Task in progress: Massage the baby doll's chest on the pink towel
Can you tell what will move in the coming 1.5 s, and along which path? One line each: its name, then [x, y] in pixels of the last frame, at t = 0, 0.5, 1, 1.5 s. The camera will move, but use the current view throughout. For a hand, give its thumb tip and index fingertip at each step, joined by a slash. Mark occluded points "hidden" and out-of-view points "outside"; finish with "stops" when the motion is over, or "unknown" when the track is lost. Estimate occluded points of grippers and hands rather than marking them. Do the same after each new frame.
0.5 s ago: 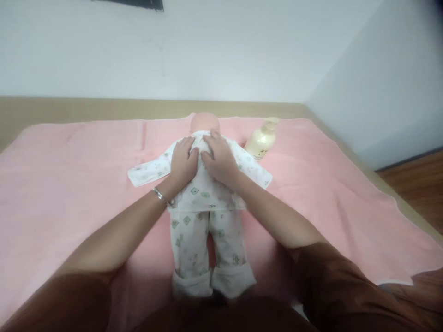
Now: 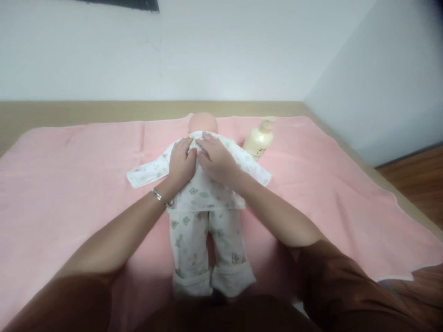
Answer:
left hand: [193, 149]/[196, 139] [248, 149]/[252, 134] [242, 94]/[263, 96] [232, 111]/[243, 117]
right hand: [201, 150]/[194, 141] [272, 94]/[266, 74] [250, 102]/[247, 94] [248, 94]/[247, 123]

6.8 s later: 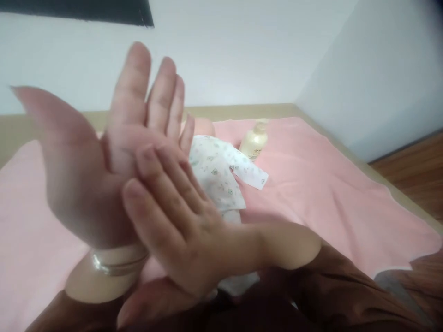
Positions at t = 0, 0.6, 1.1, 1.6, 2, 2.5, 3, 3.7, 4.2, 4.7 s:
baby doll in white patterned pajamas: [211, 192] [211, 192] [211, 192] [205, 196] stops
right hand: [116, 266]/[100, 203] [189, 211]/[152, 142] [196, 163]/[187, 148] [205, 152]/[203, 140] [194, 172]/[184, 153] [199, 167]/[200, 151] [198, 160]/[190, 148] [196, 169]/[194, 153] [205, 153]/[206, 141] [198, 160]/[192, 149]

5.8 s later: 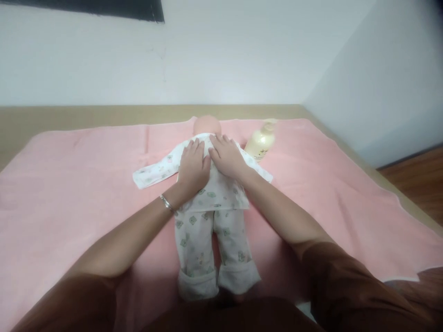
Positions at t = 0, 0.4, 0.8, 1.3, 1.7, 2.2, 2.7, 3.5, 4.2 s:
left hand: [206, 155]/[203, 143] [196, 148]/[199, 139] [208, 159]/[208, 144] [200, 151]/[198, 141] [201, 152]/[199, 142] [201, 153]/[201, 142] [201, 152]/[201, 143] [199, 149]/[199, 143] [204, 156]/[200, 143]
right hand: [212, 149]/[210, 138] [203, 162]/[198, 150] [214, 147]/[216, 138] [206, 157]/[205, 144] [209, 150]/[211, 139] [209, 153]/[213, 140] [209, 152]/[211, 140] [207, 156]/[208, 147] [211, 148]/[217, 147]

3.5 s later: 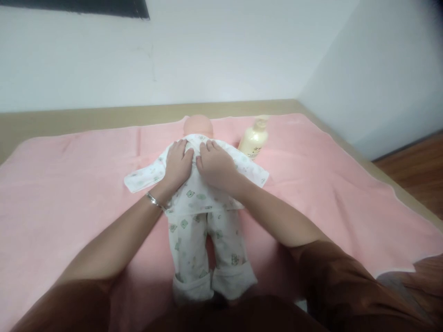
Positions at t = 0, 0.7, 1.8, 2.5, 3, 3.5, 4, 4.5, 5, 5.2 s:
left hand: [190, 150]/[191, 143] [196, 156]/[192, 143] [189, 151]/[192, 145] [195, 156]/[194, 145] [191, 152]/[197, 153] [196, 162]/[199, 157] [190, 148]/[193, 154] [192, 153]/[193, 149] [194, 156]/[195, 148] [193, 157]/[196, 148]
right hand: [199, 156]/[200, 147] [203, 148]/[210, 147] [199, 170]/[193, 157] [202, 150]/[205, 138] [196, 161]/[196, 147] [203, 149]/[202, 142] [204, 165]/[198, 152] [204, 151]/[204, 151] [205, 151]/[203, 145] [205, 151]/[204, 144]

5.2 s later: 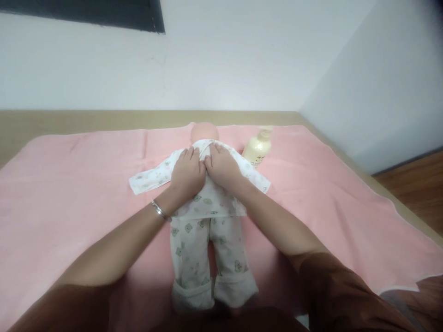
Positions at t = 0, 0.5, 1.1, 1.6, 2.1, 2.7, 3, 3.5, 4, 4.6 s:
left hand: [199, 162]/[202, 154] [197, 158]/[199, 155] [197, 158]/[201, 157] [197, 156]/[197, 151] [198, 157]/[196, 148] [196, 156]/[196, 161] [203, 162]/[204, 152] [199, 158]/[206, 158] [197, 156]/[203, 154] [195, 157]/[198, 148]
right hand: [211, 156]/[210, 150] [207, 163]/[203, 158] [207, 162]/[206, 155] [207, 158]/[207, 150] [207, 158]/[208, 145] [200, 169]/[198, 155] [210, 154]/[212, 144] [204, 168]/[198, 154] [203, 164]/[201, 149] [206, 162]/[200, 146]

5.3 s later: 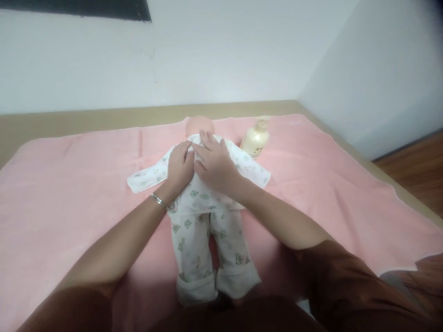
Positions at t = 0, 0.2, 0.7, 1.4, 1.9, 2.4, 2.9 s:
left hand: [191, 152]/[197, 146] [191, 152]/[196, 145] [190, 152]/[193, 143] [191, 151]/[176, 129] [209, 125]/[220, 127] [230, 99]/[253, 102] [198, 97]/[219, 104]
right hand: [200, 161]/[191, 149] [201, 163]/[193, 149] [197, 160]/[196, 146] [245, 105]/[245, 95] [244, 105]/[244, 106] [244, 101]/[239, 118] [250, 108]/[241, 118]

